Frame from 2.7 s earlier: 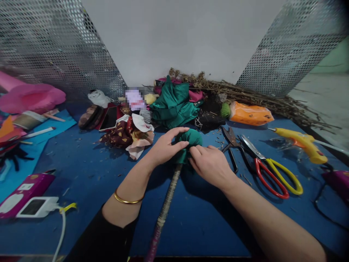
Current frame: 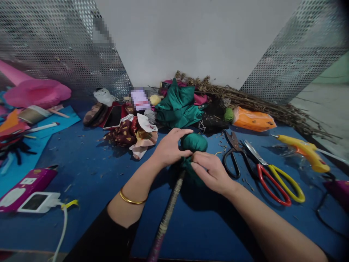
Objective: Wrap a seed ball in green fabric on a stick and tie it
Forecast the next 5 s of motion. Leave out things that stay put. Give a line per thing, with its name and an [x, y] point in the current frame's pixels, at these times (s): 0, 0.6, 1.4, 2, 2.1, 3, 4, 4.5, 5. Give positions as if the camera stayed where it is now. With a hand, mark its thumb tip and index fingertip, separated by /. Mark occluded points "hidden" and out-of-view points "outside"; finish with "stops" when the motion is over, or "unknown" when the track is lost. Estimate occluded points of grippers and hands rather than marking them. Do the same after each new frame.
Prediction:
left hand: [191, 153]/[196, 132] [193, 154]/[203, 134] [195, 151]/[199, 135] [195, 149]/[199, 135] [195, 152]/[199, 136] [189, 154]/[200, 135] [195, 151]/[200, 137] [200, 155]/[198, 136] [200, 148]/[194, 127]
right hand: [193, 165]/[200, 174] [183, 178]/[186, 181] [186, 179]/[195, 187] [187, 182]/[197, 188] [187, 181]/[198, 188] [190, 184]/[201, 188] [184, 186]/[189, 191] [182, 187]/[186, 191] [192, 178]/[191, 175]

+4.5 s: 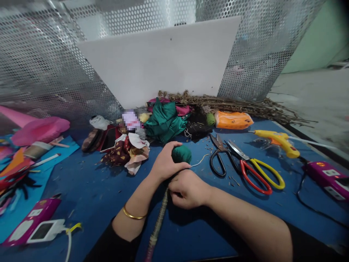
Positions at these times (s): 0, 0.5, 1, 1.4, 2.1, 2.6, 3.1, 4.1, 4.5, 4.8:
stick with green fabric-wrapped ball: [175, 169] [172, 170] [177, 169] [178, 169] [176, 169] [173, 167] [176, 169] [176, 160] [178, 166] [178, 169]
left hand: [186, 162]/[182, 145] [183, 157]/[176, 138] [178, 153]/[178, 138] [176, 152]/[179, 137] [172, 154]/[179, 138] [178, 154]/[174, 140] [185, 160]/[187, 157] unknown
right hand: [174, 195]/[178, 198] [176, 185]/[176, 182] [185, 159]/[187, 138] [185, 157]/[187, 139] [185, 157]/[186, 139] [178, 174]/[183, 170] [177, 172]/[183, 177] [181, 165]/[185, 163] [182, 163]/[186, 170] [183, 168]/[187, 176]

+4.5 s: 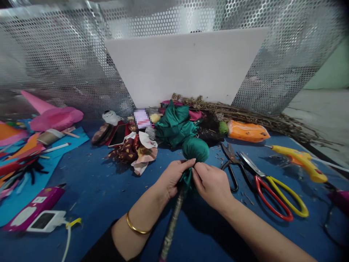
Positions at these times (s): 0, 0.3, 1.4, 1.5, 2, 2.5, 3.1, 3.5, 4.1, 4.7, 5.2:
stick with green fabric-wrapped ball: [189, 172] [189, 175] [190, 164] [190, 165] [192, 161] [190, 160] [191, 162] [191, 163] [192, 165] [191, 164] [189, 165]
left hand: [198, 160]/[197, 166] [200, 164]/[195, 170] [189, 153]/[195, 162] [189, 151]/[195, 160] [183, 152]/[185, 154] [185, 153]/[186, 156] [187, 156]/[187, 160] [188, 157]/[187, 162] [190, 158]/[190, 162] [184, 154]/[185, 162] [181, 154]/[181, 164]
right hand: [194, 170]/[197, 177] [194, 175]/[198, 184] [200, 162]/[199, 168] [203, 159]/[202, 167] [204, 157]/[204, 164] [203, 160]/[205, 158] [200, 163]/[199, 165] [199, 164]/[200, 167] [196, 165]/[197, 168] [195, 166]/[200, 173] [195, 167]/[201, 176]

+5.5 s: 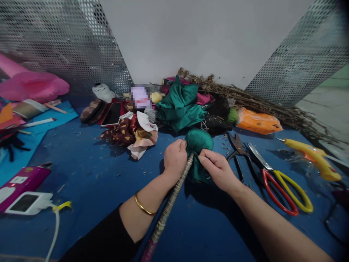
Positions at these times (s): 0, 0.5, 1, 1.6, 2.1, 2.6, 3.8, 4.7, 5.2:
stick with green fabric-wrapped ball: [194, 154] [194, 152] [195, 151] [196, 155] [198, 154] [200, 155] [198, 154] [200, 154] [202, 155]
left hand: [184, 142]/[183, 153] [187, 142]/[188, 147] [193, 149]/[192, 150] [194, 148]/[193, 152] [197, 150]/[197, 152] [199, 150]/[192, 159] [195, 146]/[191, 151] [202, 149]/[202, 153] [200, 153]/[205, 149]
right hand: [199, 156]/[206, 167] [206, 152]/[207, 157] [204, 153]/[207, 152] [196, 155]/[204, 156] [203, 155]/[204, 160] [203, 156]/[206, 161] [203, 155]/[207, 161] [204, 154]/[205, 157] [205, 154]/[208, 162]

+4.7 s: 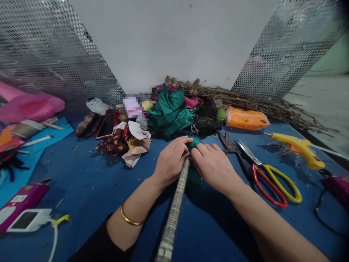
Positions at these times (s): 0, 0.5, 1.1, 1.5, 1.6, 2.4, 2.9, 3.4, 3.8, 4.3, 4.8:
left hand: [189, 152]/[190, 156] [188, 156]/[192, 151] [189, 168]/[196, 144] [189, 167]/[196, 144] [188, 167]/[196, 144] [186, 150]/[187, 154] [185, 149]/[186, 153] [184, 148]/[183, 153] [185, 152]/[190, 149] [186, 151]/[188, 155] [187, 151]/[186, 151]
right hand: [193, 156]/[194, 160] [194, 157]/[197, 164] [196, 153]/[202, 162] [196, 152]/[203, 160] [196, 151]/[203, 159] [198, 150]/[203, 157] [193, 157]/[193, 154] [202, 158]/[196, 157] [203, 157]/[196, 159] [203, 158]/[200, 160] [195, 155]/[193, 158]

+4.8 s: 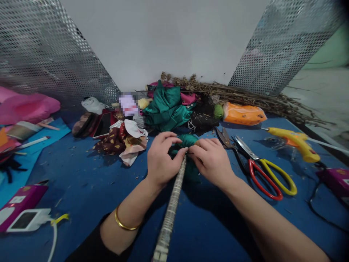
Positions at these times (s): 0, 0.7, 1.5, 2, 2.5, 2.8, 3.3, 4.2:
stick with green fabric-wrapped ball: [185, 154] [186, 147] [172, 134] [175, 138] [179, 138] stops
left hand: [184, 148]/[182, 149] [188, 153]/[187, 155] [169, 142]/[172, 150] [173, 141]/[176, 156] [183, 143]/[177, 159] [184, 144]/[178, 162] [180, 152]/[177, 162] [182, 141]/[175, 159]
right hand: [191, 153]/[190, 155] [195, 147]/[191, 148] [189, 137]/[183, 136] [186, 141]/[188, 134] [188, 140]/[187, 146] [186, 143]/[187, 151] [183, 144]/[184, 153] [185, 140]/[185, 148]

